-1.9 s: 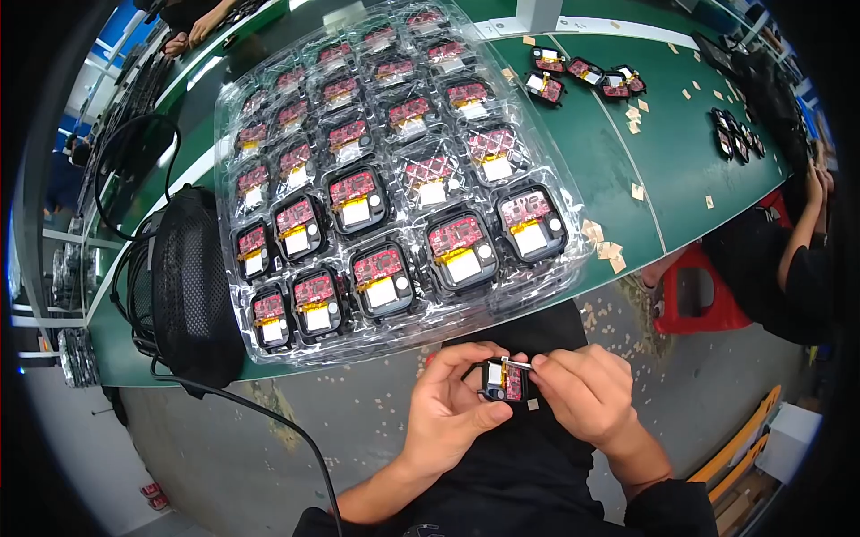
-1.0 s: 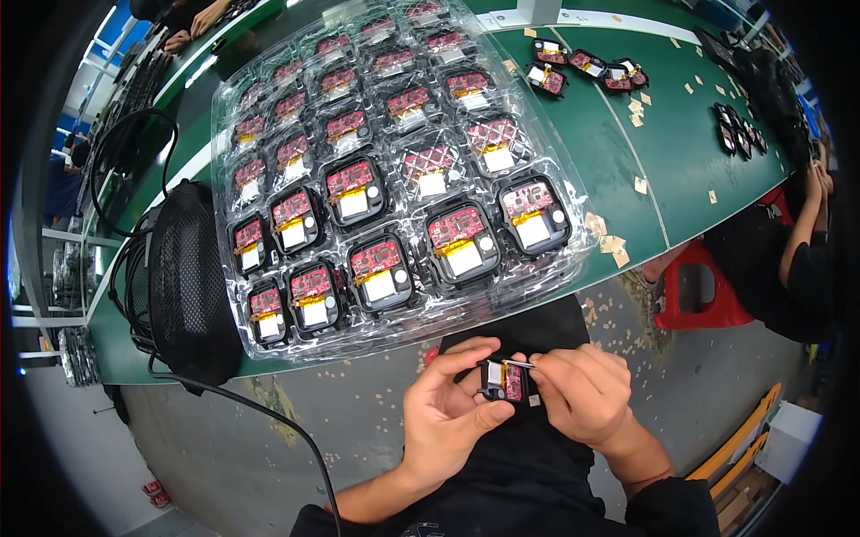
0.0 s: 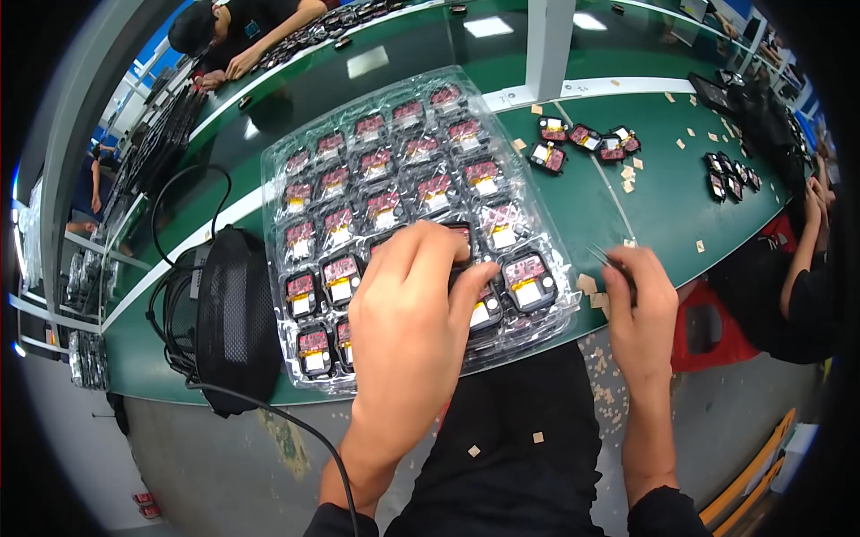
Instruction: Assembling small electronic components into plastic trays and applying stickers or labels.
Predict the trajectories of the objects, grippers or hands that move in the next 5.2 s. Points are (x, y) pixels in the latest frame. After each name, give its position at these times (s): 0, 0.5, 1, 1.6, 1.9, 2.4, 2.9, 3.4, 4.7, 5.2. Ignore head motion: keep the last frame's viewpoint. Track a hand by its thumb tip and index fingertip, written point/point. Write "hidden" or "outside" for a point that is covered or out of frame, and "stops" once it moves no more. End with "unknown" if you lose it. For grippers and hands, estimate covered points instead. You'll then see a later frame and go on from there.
black watch case with red circuit board: (547, 157) (557, 168) (609, 317) (512, 405) (509, 408) stops
metal tweezers: (611, 264) (563, 194) (560, 284) (541, 407) (530, 399) stops
left hand: (481, 278)/(453, 266) (476, 291)/(464, 261) (565, 471)/(569, 439) (493, 435)/(498, 382) (490, 432)/(497, 383) (494, 429)/(501, 382) (491, 428)/(501, 382) (493, 426)/(499, 382) (496, 425)/(502, 385) (500, 436)/(499, 384)
right hand: (612, 267)/(611, 254) (556, 214)/(569, 173) (589, 349)/(635, 326) (528, 429)/(547, 394) (547, 405)/(540, 391) (543, 408)/(543, 397) (540, 404)/(542, 396) (542, 403)/(545, 396) (539, 407)/(541, 400) (555, 403)/(551, 396)

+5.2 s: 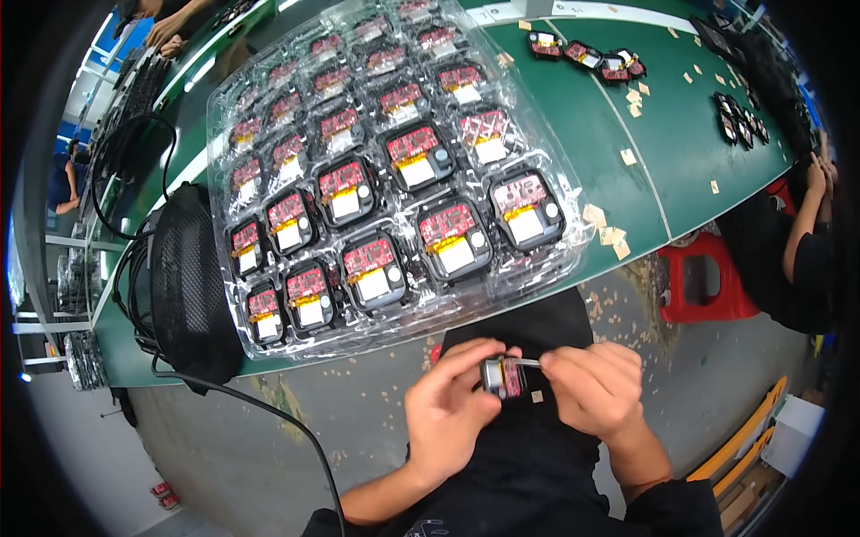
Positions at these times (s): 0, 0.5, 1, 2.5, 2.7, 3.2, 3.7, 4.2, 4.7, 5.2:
black watch case with red circuit board: (503, 377) (528, 191) (493, 127) stops
black watch case with red circuit board: (614, 68) (614, 68) (630, 99) (625, 318) (576, 394) (511, 381) stops
metal tweezers: (532, 362) (636, 152) (626, 125) (644, 365) (622, 421) (546, 362) stops
left hand: (496, 407)/(491, 340) (555, 260)/(514, 236) (526, 198)/(501, 150) (597, 386)/(597, 289) (572, 460)/(566, 315) (513, 423)/(501, 336) (516, 416)/(505, 332) (518, 411)/(504, 332) (516, 407)/(501, 330) (519, 415)/(504, 333)
right hand: (557, 360)/(553, 354) (635, 156)/(640, 138) (619, 128)/(635, 115) (572, 365)/(630, 325) (555, 428)/(604, 371) (549, 371)/(554, 353) (556, 361)/(560, 348) (547, 364)/(553, 352) (546, 362)/(552, 350) (551, 368)/(556, 358)

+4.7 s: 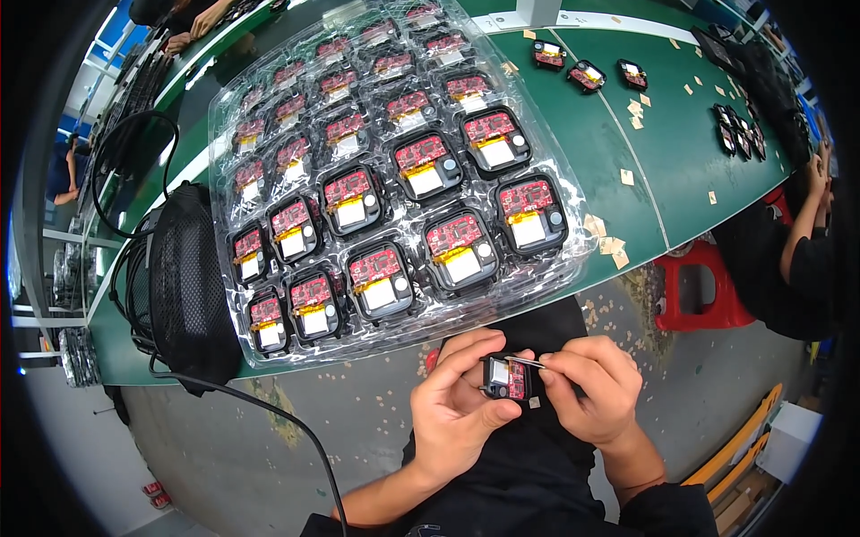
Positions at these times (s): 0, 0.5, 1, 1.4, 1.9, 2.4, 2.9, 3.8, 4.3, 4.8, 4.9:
black watch case with red circuit board: (508, 379) (507, 384) (509, 384) (374, 408) (248, 192) (243, 187) (239, 196) stops
black watch case with red circuit board: (586, 75) (586, 75) (586, 75) (586, 75) (586, 75) (588, 77) (607, 186) (494, 387) stops
metal tweezers: (537, 364) (539, 369) (535, 370) (634, 319) (625, 219) (582, 141) (624, 226) (550, 374) (528, 369) stops
left hand: (513, 412)/(498, 336) (517, 419)/(501, 339) (522, 418)/(500, 340) (444, 455)/(358, 383) (277, 219)/(251, 203) (301, 240)/(242, 199) (543, 464)/(552, 452) (493, 424)/(488, 347) (494, 420)/(488, 349) (499, 419)/(493, 347) (503, 421)/(496, 347)
right hand: (542, 368)/(548, 356) (547, 373)/(552, 364) (544, 375)/(547, 367) (614, 325)/(625, 310) (623, 221)/(623, 209) (568, 138)/(593, 93) (594, 216)/(624, 197) (545, 384)/(548, 359) (543, 373)/(536, 357) (539, 372)/(542, 361) (539, 373)/(542, 362)

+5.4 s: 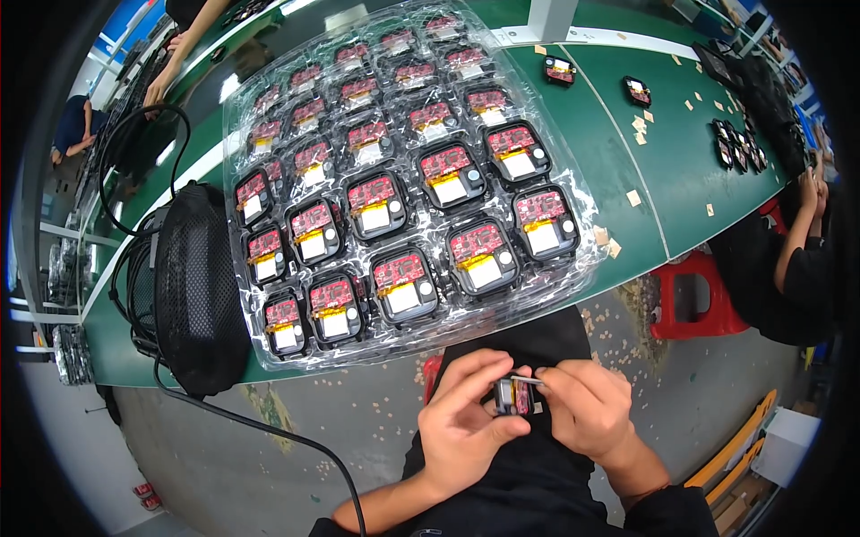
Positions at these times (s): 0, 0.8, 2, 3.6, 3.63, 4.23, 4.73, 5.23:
black watch case with red circuit board: (513, 396) (211, 152) (249, 144) stops
black watch case with red circuit board: (559, 70) (559, 70) (555, 69) (590, 142) (593, 146) (600, 167) (664, 348) (500, 414)
metal tweezers: (535, 381) (607, 218) hidden (591, 164) (593, 168) (601, 184) (687, 362) (542, 407)
left hand: (527, 429)/(507, 362) (250, 163)/(221, 168) (272, 177)/(247, 139) (279, 171)/(243, 138) (282, 173)/(248, 138) (293, 165)/(257, 125) (512, 439)/(514, 392) (493, 440)/(493, 366)
right hand: (544, 384)/(544, 374) (611, 227)/(614, 212) (579, 110)/(571, 87) (586, 168)/(603, 160) (586, 170)/(604, 162) (592, 188)/(612, 179) (598, 381)/(671, 334) (504, 455)/(539, 397)

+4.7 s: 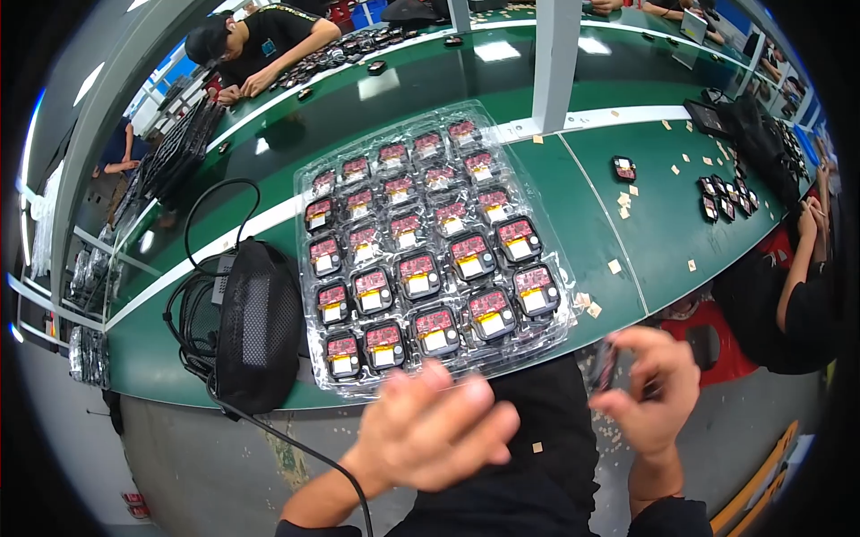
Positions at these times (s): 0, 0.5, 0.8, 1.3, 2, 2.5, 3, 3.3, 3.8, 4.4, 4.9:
black watch case with red circuit board: (603, 368) (497, 428) (491, 419) (492, 422) (496, 422) (500, 422) (391, 404) (297, 193) (321, 182) (312, 184) (314, 180)
black watch case with red circuit board: (623, 169) (623, 169) (623, 169) (623, 169) (623, 169) (623, 169) (623, 169) (623, 169) (623, 169) (623, 169) (618, 220)
metal tweezers: (650, 389) (535, 433) (523, 414) (522, 417) (524, 417) (523, 417) (607, 383) (584, 388) (603, 374) (598, 218) (618, 233)
left hand: (507, 450)/(503, 402) (493, 454)/(498, 402) (482, 440)/(483, 394) (487, 445)/(481, 398) (493, 442)/(488, 396) (495, 442)/(491, 399) (410, 470)/(349, 390) (305, 200)/(284, 198) (319, 185)/(316, 181) (322, 203)/(315, 180) (530, 492)/(545, 455)
right hand: (577, 407)/(635, 368) (504, 473)/(533, 425) (522, 424)/(532, 409) (523, 427)/(531, 407) (530, 425)/(534, 412) (528, 422)/(532, 411) (583, 392)/(597, 377) (572, 393)/(583, 378) (592, 379)/(603, 366) (594, 215)/(611, 190) (613, 236)/(625, 227)

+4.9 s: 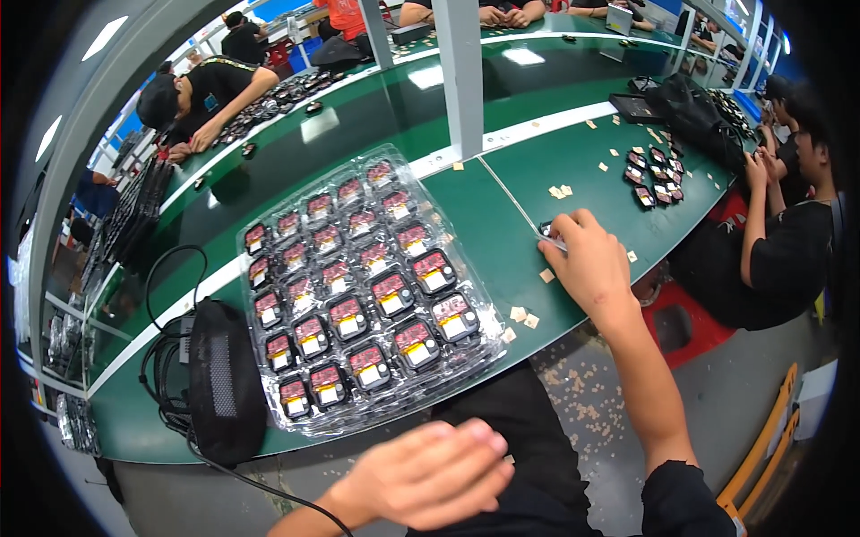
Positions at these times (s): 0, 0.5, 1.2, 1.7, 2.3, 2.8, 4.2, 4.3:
black watch case with red circuit board: (550, 231) (534, 391) (489, 424) (475, 423) (475, 424) (474, 427) (394, 396) (373, 378)
metal tweezers: (554, 243) (580, 405) (524, 431) (508, 417) (509, 418) (508, 419) (471, 408) (469, 407)
left hand: (496, 501)/(500, 464) (505, 455)/(494, 401) (491, 448)/(480, 396) (480, 450)/(472, 404) (480, 446)/(477, 405) (485, 447)/(475, 403) (443, 459)/(396, 436) (428, 445)/(392, 423)
right hand: (548, 246)/(560, 235) (535, 424)/(562, 382) (500, 457)/(509, 418) (512, 426)/(512, 407) (515, 420)/(517, 412) (513, 420)/(516, 415) (439, 430)/(434, 405) (423, 400)/(414, 379)

